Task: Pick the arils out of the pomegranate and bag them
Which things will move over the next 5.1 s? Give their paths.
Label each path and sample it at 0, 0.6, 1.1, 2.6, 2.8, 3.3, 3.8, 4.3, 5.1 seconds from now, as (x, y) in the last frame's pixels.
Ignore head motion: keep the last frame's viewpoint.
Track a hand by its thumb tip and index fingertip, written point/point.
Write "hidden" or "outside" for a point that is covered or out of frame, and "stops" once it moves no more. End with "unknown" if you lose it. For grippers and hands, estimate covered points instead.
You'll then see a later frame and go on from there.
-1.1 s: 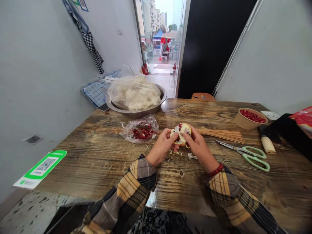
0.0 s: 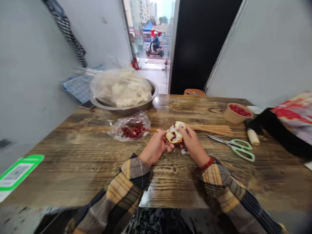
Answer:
left hand: (167, 133)/(172, 136) (171, 132)/(171, 139) (173, 134)/(171, 140) (169, 131)/(174, 138) (170, 132)/(174, 138) (170, 133)/(172, 139) (169, 132)/(172, 139) (170, 131)/(172, 139) (177, 138)/(175, 145)
right hand: (177, 128)/(174, 126) (182, 125)/(177, 128) (183, 124)/(177, 129) (177, 130)/(175, 127) (180, 128)/(175, 127) (180, 127)/(175, 130) (181, 126)/(175, 131) (184, 125)/(178, 127) (184, 125)/(178, 131)

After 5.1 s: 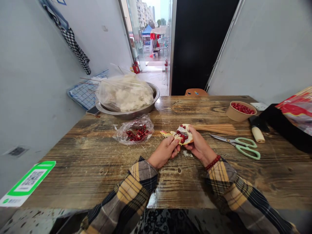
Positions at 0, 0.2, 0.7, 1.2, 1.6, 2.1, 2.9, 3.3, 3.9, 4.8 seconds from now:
large opened pomegranate section: (184, 135) (184, 135) (183, 136) (182, 138) (179, 135) stops
left hand: (182, 139)/(180, 145) (182, 139)/(180, 145) (178, 136)/(180, 143) (180, 137)/(182, 143) (178, 135)/(179, 139) (176, 137)/(178, 140) (178, 139)/(179, 141) (178, 139)/(179, 141) (177, 135)/(177, 142) (174, 137)/(177, 138)
right hand: (188, 125)/(182, 131) (188, 125)/(182, 131) (186, 126)/(182, 130) (181, 132)/(179, 130) (180, 133)/(179, 126) (181, 133)/(180, 124) (180, 132)/(181, 123) (179, 134)/(179, 124) (178, 134)/(177, 125) (179, 135)/(179, 123)

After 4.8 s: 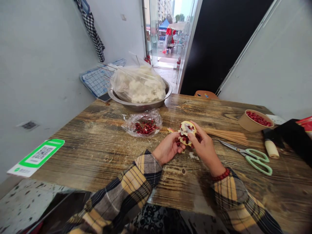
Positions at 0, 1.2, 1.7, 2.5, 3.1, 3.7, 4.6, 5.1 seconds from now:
large opened pomegranate section: (187, 133) (194, 129) (195, 128) (192, 129) (188, 132) (188, 136) stops
handful of red arils: (178, 143) (174, 138) (150, 125) hidden hidden hidden hidden hidden
left hand: (183, 136)/(186, 137) (178, 132)/(181, 133) (148, 113)/(154, 116) (185, 128)/(183, 135) (197, 142)/(189, 134) (197, 147)/(190, 137) (197, 150)/(191, 134) (196, 150)/(193, 133)
right hand: (189, 134)/(190, 122) (202, 127)/(196, 127) (204, 126)/(197, 126) (202, 125)/(193, 123) (192, 129)/(188, 123) (190, 130)/(185, 132) (193, 127)/(185, 132) (193, 126)/(186, 131)

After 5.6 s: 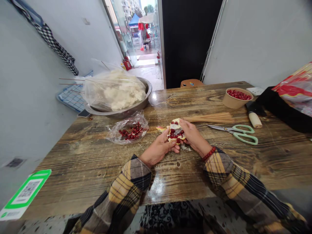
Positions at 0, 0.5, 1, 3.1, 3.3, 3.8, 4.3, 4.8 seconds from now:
large opened pomegranate section: (178, 129) (178, 128) (180, 128) (193, 125) (197, 130) (201, 130) stops
small pomegranate chunk: hidden (173, 137) (173, 138) (177, 146) (172, 134) (169, 133) (172, 133) (175, 133)
left hand: (179, 142)/(180, 130) (178, 142)/(180, 132) (178, 143)/(180, 130) (180, 150)/(180, 149) (176, 142)/(176, 139) (174, 138)/(172, 134) (175, 140)/(176, 132) (167, 130)/(171, 134)
right hand: (178, 120)/(174, 125) (180, 119)/(175, 125) (180, 118)/(175, 125) (191, 116)/(185, 123) (192, 120)/(189, 125) (193, 118)/(190, 116) (173, 137)/(169, 128) (177, 135)/(171, 130)

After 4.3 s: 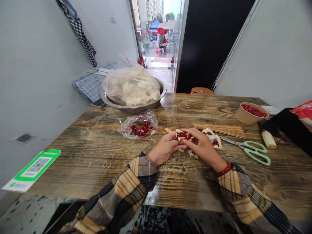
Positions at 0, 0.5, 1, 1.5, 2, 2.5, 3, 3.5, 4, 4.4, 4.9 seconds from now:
small pomegranate chunk: (183, 136) (187, 136) (185, 137) (188, 141) (215, 183) (214, 178) (206, 179) (208, 175) (209, 176) (204, 157) (191, 163)
left hand: (186, 143)/(187, 135) (178, 132)/(182, 137) (183, 139)/(182, 139) (182, 140)/(185, 143) (208, 179)/(211, 189) (177, 191)/(181, 198) (184, 198)/(184, 199) (193, 180)/(191, 178) (193, 180)/(191, 174) (193, 152)/(191, 153) (185, 156)/(184, 155)
right hand: (183, 140)/(180, 131) (187, 138)/(182, 132) (185, 140)/(184, 133) (186, 145)/(185, 138) (218, 191)/(208, 173) (215, 186)/(209, 172) (208, 188)/(201, 173) (207, 181)/(200, 168) (208, 183)/(201, 169) (204, 163)/(198, 151) (191, 165)/(191, 158)

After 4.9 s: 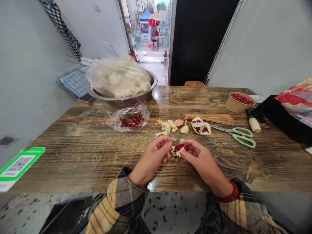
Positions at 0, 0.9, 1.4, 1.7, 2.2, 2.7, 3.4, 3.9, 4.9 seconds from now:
small pomegranate chunk: (180, 150) (182, 142) (183, 151) (184, 152) (185, 152) (184, 154) (182, 154) (184, 149) (182, 152)
left hand: (174, 143)/(174, 143) (176, 133)/(177, 140) (179, 143)/(179, 150) (177, 142)/(178, 149) (179, 149)/(178, 150) (182, 149)/(178, 153) (180, 147)/(176, 152) (181, 148)/(177, 153) (184, 150)/(178, 151)
right hand: (180, 152)/(181, 145) (183, 141)/(176, 142) (184, 144)/(177, 144) (185, 146)/(177, 144) (185, 146)/(178, 144) (182, 148)/(178, 148) (183, 149)/(178, 147) (186, 144)/(180, 142) (182, 148)/(178, 146)

